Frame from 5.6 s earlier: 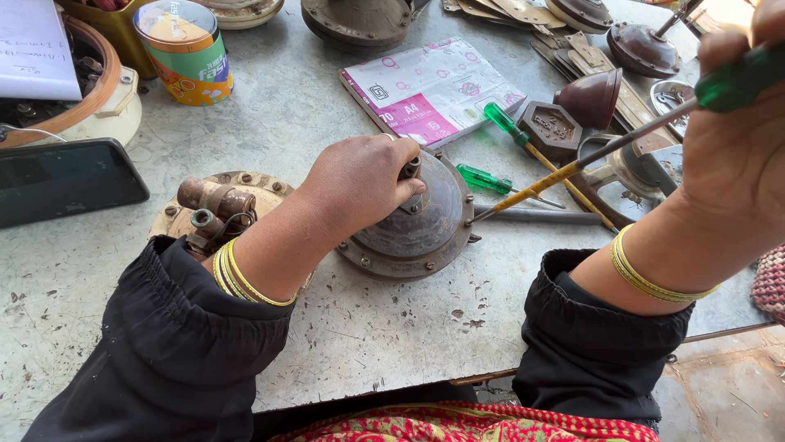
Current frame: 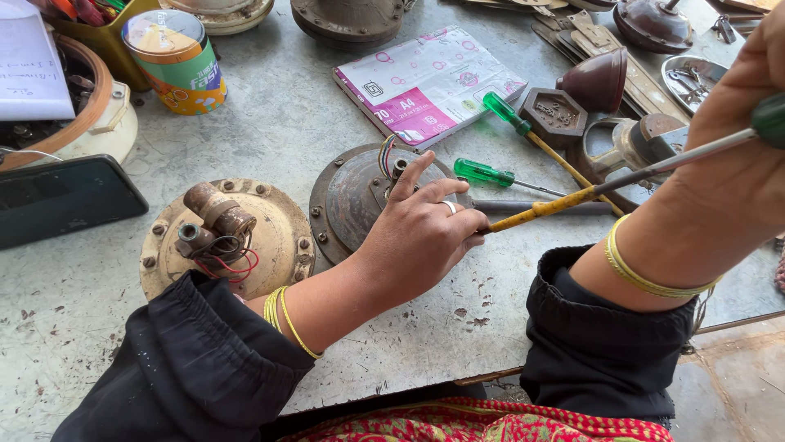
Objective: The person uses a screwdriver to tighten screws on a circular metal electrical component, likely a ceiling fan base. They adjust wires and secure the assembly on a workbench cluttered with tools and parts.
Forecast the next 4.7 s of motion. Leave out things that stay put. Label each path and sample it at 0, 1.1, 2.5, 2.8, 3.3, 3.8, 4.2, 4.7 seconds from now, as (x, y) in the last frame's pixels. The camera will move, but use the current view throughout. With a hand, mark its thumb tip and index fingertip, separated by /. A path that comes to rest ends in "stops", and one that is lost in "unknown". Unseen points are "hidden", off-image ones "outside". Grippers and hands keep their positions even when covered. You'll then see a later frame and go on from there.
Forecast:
long screwdriver with green handle and yellow-wrapped shaft: hidden (645, 111) (648, 127) (640, 120) (638, 126) (647, 140) (650, 144) (650, 160)

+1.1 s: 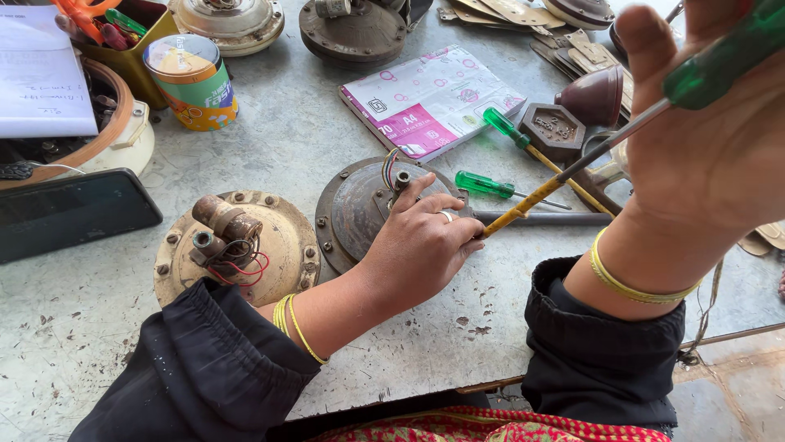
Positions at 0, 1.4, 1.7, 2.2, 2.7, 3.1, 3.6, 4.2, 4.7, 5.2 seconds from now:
long screwdriver with green handle and yellow-wrapped shaft: (638, 123) (641, 138) (633, 132) (631, 137) (639, 150) (643, 154) (643, 169) (629, 147) (633, 147) (633, 158)
right hand: (761, 90)/(740, 131) (773, 92)/(743, 120) (778, 91)/(746, 118) (777, 97)/(744, 118) (781, 103)/(743, 119) (779, 104)/(736, 116) outside/(749, 107) (772, 106)/(725, 107) (780, 100)/(730, 96) outside/(735, 92)

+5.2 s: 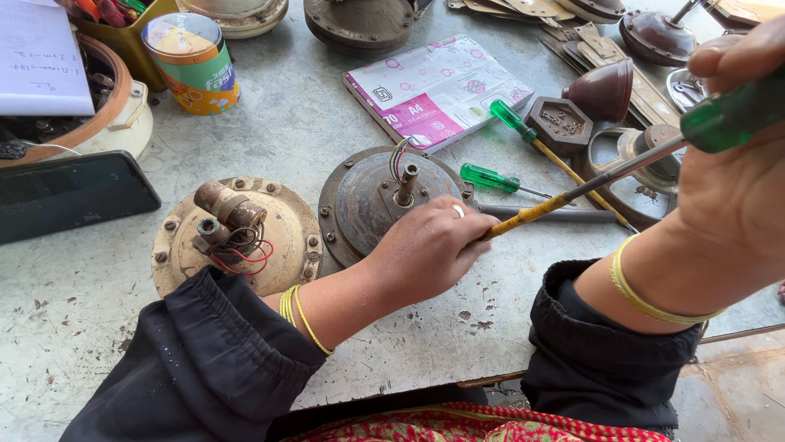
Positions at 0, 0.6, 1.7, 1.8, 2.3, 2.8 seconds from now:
right hand: outside/(761, 90) outside/(767, 84) (759, 96)/(748, 72) (755, 108)/(738, 79) outside/(760, 89) outside/(778, 67)

